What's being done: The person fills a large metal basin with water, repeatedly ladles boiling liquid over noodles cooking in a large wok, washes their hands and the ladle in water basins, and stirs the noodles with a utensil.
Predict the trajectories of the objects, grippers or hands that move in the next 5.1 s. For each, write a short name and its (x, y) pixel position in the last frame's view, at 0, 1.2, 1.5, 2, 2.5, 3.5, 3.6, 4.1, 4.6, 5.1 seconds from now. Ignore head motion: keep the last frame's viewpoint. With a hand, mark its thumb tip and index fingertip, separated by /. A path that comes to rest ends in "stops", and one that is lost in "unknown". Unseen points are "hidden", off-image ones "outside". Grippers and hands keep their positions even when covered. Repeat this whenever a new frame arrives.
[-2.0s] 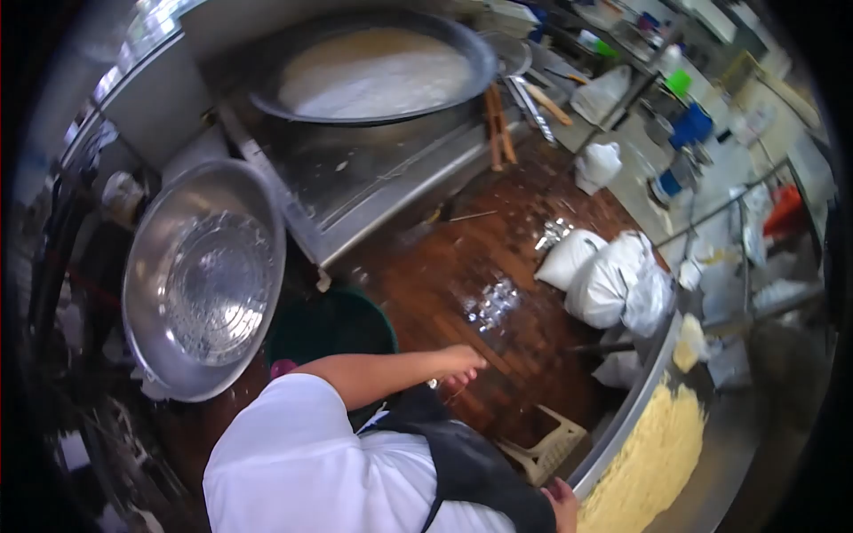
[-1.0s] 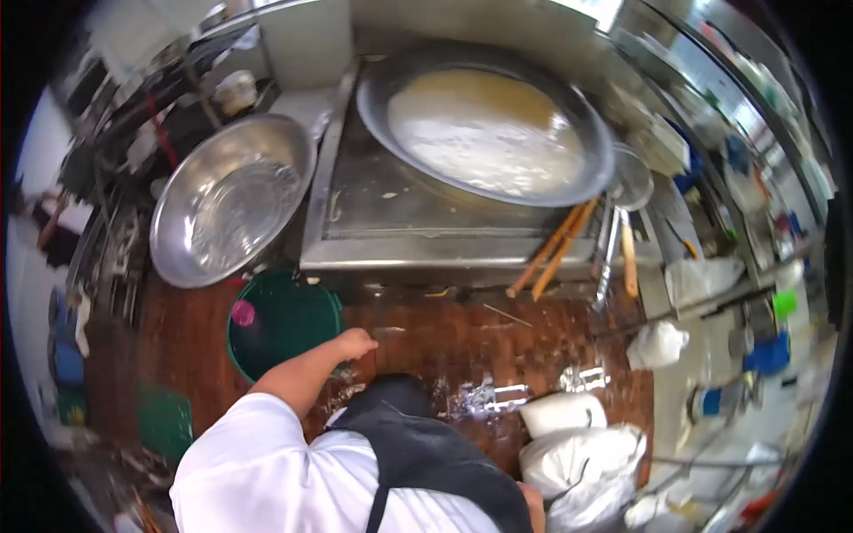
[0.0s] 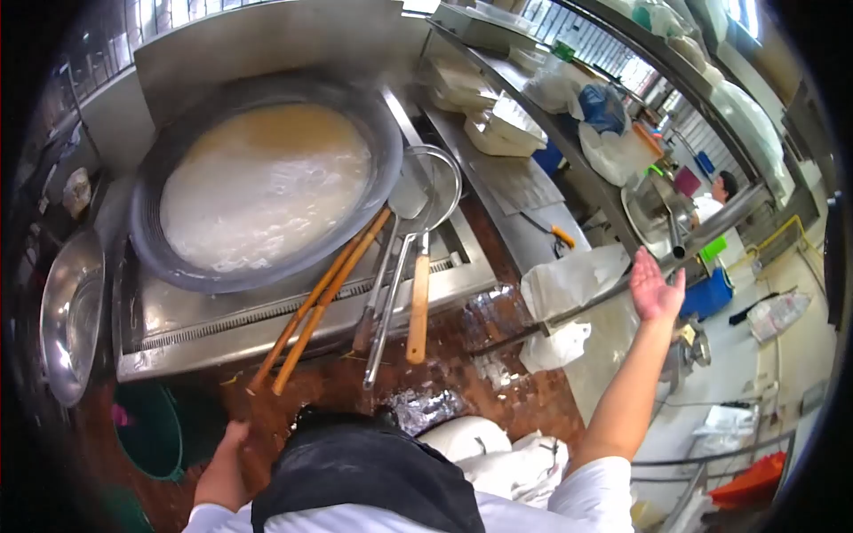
long-handled steel ladle pot: (656, 211) (538, 226) (157, 312) (55, 289) (33, 280) (145, 440) (141, 444) (105, 453) (48, 402) hidden
left hand: (253, 424)/(253, 431) (255, 520)/(261, 526) outside outside outside (95, 473)/(97, 471) (80, 455)/(81, 451) (69, 427)/(62, 407) (80, 406)/(83, 397) (59, 393)/(58, 386)
right hand: (683, 267)/(647, 253) (590, 255)/(557, 232) (200, 368)/(184, 356) (78, 353)/(80, 339) (61, 354)/(61, 333) (147, 473)/(151, 476) (140, 472)/(144, 478) (113, 496)/(113, 491) unknown

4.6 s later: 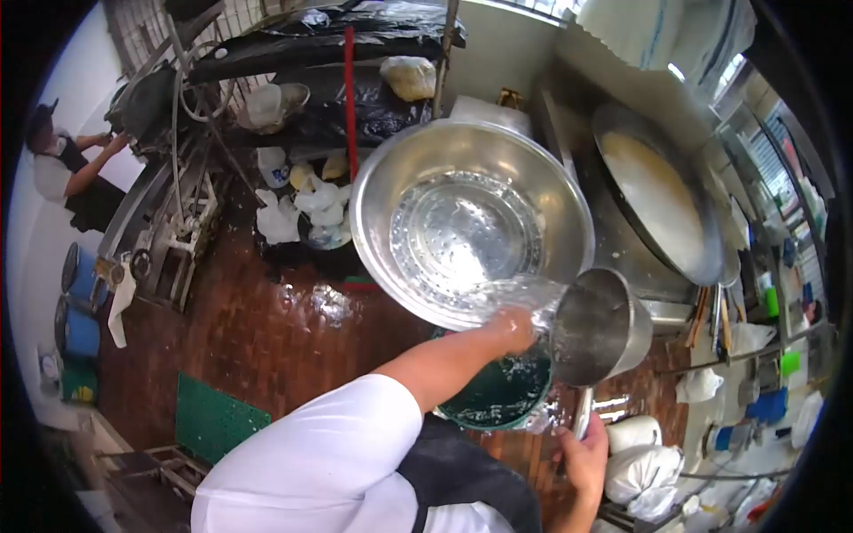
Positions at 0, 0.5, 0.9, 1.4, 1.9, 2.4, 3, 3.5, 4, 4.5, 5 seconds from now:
long-handled steel ladle pot: (598, 328) (628, 344) (580, 323) (575, 363) (514, 402) (516, 399) (517, 396) (512, 397) (511, 399) (512, 396) (518, 386)
left hand: (532, 335)/(526, 323) (403, 302)/(399, 290) (531, 340)/(530, 312) (410, 313)/(411, 277) (436, 335)/(438, 301) (393, 308)/(356, 236) (391, 187)/(352, 125) (412, 380)/(411, 300) (355, 144)/(323, 78) (368, 273)/(354, 223) (327, 440)/(316, 435)
right hand: (563, 430)/(571, 419) (606, 441)/(603, 431) (560, 419)/(568, 405) (563, 436)/(563, 429) (521, 450)/(519, 439) (520, 443)/(518, 440) (517, 434)/(515, 441) (515, 438)/(516, 447) (516, 434)/(513, 447) (519, 431)/(516, 441) (512, 423)/(512, 432)

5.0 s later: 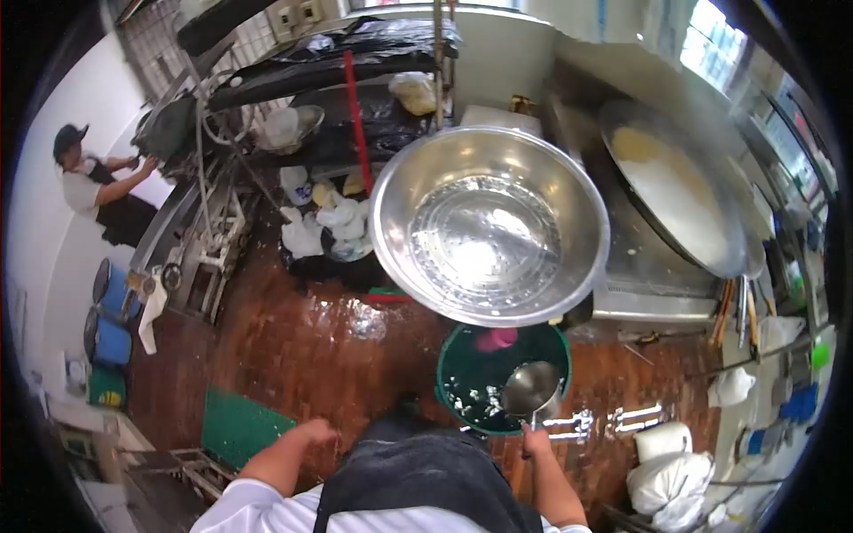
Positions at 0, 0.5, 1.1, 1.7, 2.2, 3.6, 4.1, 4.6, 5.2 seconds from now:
long-handled steel ladle pot: (532, 390) (527, 389) (548, 384) (521, 304) (538, 314) (508, 268) (573, 296) (537, 401) (519, 400)
left hand: (340, 440)/(330, 435) (442, 374)/(431, 329) (466, 331)/(459, 316) (474, 339)/(475, 334) (462, 328)/(464, 307) (453, 326)/(442, 309) (446, 322)/(434, 301) (449, 325)/(437, 303) (412, 347)/(368, 280)
right hand: (525, 429)/(524, 437) (520, 415)/(519, 423) (540, 470)/(539, 474) (523, 408)/(529, 405) (529, 413)/(533, 407) (519, 375)/(533, 349) (566, 405)/(573, 390) (560, 445)/(554, 453) (526, 438)/(525, 443)

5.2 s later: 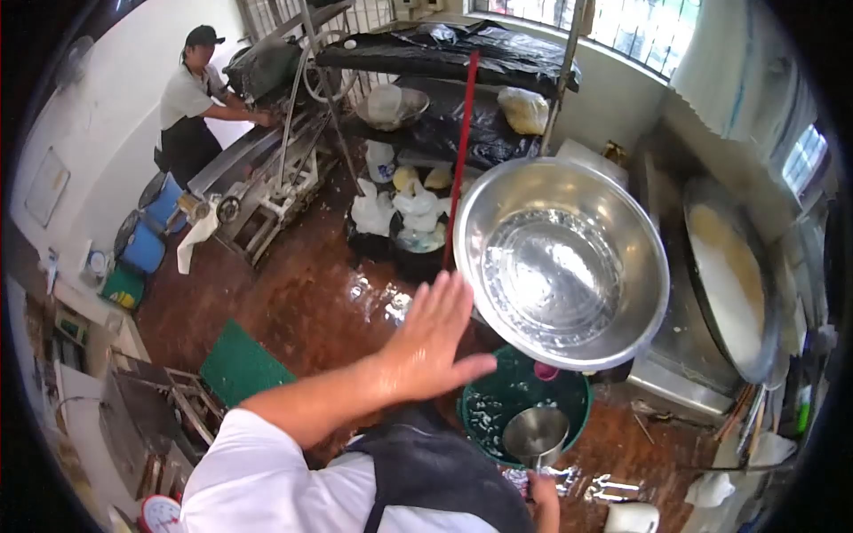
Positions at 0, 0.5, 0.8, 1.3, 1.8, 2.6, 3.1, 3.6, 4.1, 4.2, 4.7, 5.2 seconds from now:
long-handled steel ladle pot: (536, 436) (528, 432) (525, 437) (543, 435) (543, 436) (568, 431) (616, 360) (612, 316) (522, 239) (534, 231) (567, 199) (614, 427)
right hand: (529, 473)/(525, 478) (520, 475)/(521, 480) (521, 478)/(519, 482) (536, 465)/(531, 476) (516, 467)/(513, 471) (532, 501)/(536, 493) (582, 454)/(591, 444) (585, 411)/(592, 393) (562, 323)/(545, 321) (561, 300)/(545, 298) (588, 288)/(562, 297) (582, 507)/(583, 498)

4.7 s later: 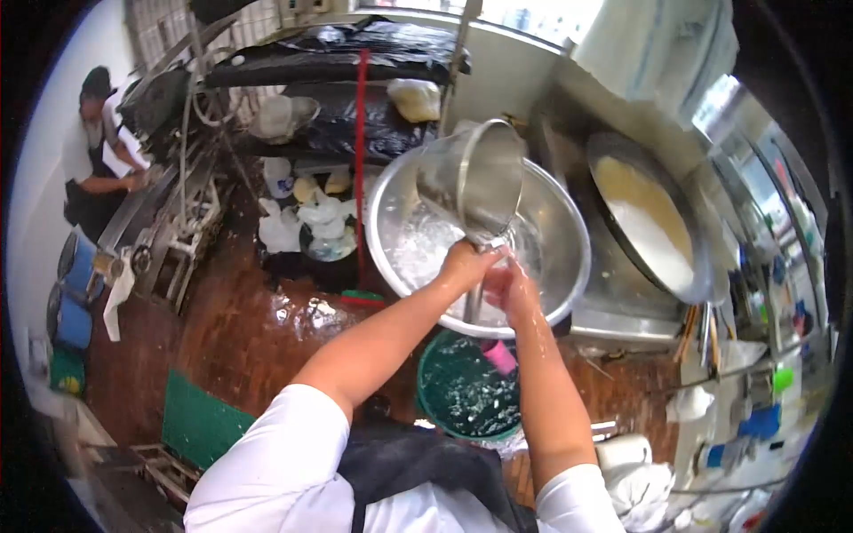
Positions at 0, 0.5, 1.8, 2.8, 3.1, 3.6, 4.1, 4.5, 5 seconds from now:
long-handled steel ladle pot: (475, 180) (574, 378) (579, 392) (604, 409) (611, 293) (579, 364) (534, 413) (529, 427) (571, 415)
large steel basin: (477, 241) (477, 241) (480, 241) (497, 201) (450, 165) (484, 222) (483, 268) (474, 261) (475, 248)
left hand: (505, 250)/(490, 247) (438, 341)/(433, 303) (459, 326)/(469, 323) (523, 111)/(509, 102) (412, 49)/(393, 58) (433, 144)/(423, 148) (404, 322)/(414, 310) (399, 326)/(406, 320) (394, 340)/(387, 302)
right hand: (512, 258)/(488, 273) (574, 456)/(570, 448) (551, 467)/(555, 452) (569, 450)/(572, 443) (563, 352)/(579, 340) (546, 420)/(552, 421) (511, 454)/(516, 453) (504, 476)/(513, 480) (542, 469)/(549, 466)

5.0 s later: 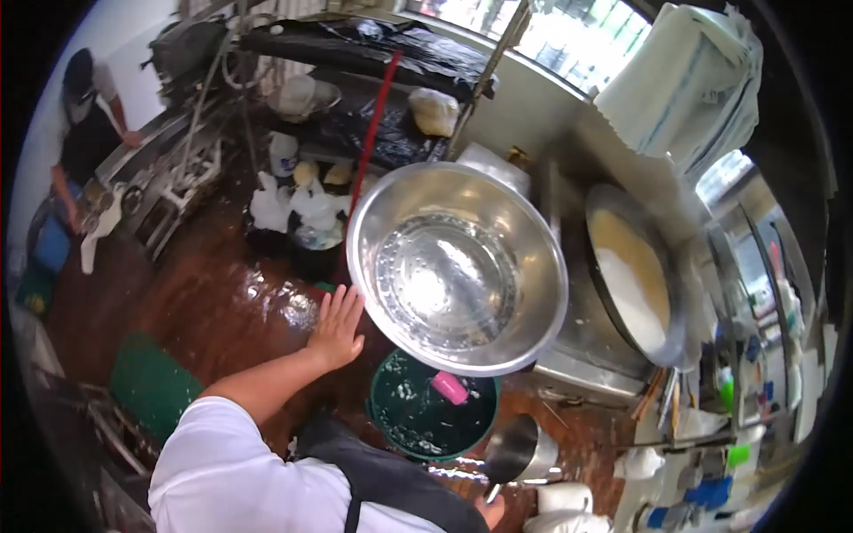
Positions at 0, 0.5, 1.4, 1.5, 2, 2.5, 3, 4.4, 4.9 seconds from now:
long-handled steel ladle pot: (520, 450) (564, 417) (606, 368) (615, 354) (628, 340) (663, 317) (650, 318) (649, 314) (656, 300)
left hand: (360, 338)/(361, 299) (315, 496)/(306, 487) (422, 488)/(413, 492) (458, 488)/(449, 488) (410, 490)/(412, 495) (424, 487)/(422, 489) (486, 473)/(486, 478) (585, 470)/(571, 469) (727, 470)/(732, 439)
right hand: (482, 497)/(489, 497) (536, 466)/(542, 469) (597, 421)/(599, 421) (610, 407)/(612, 405) (627, 392)/(624, 385) (655, 356)/(655, 349) (649, 341)/(648, 343) (641, 361)/(641, 347) (650, 355)/(658, 339)

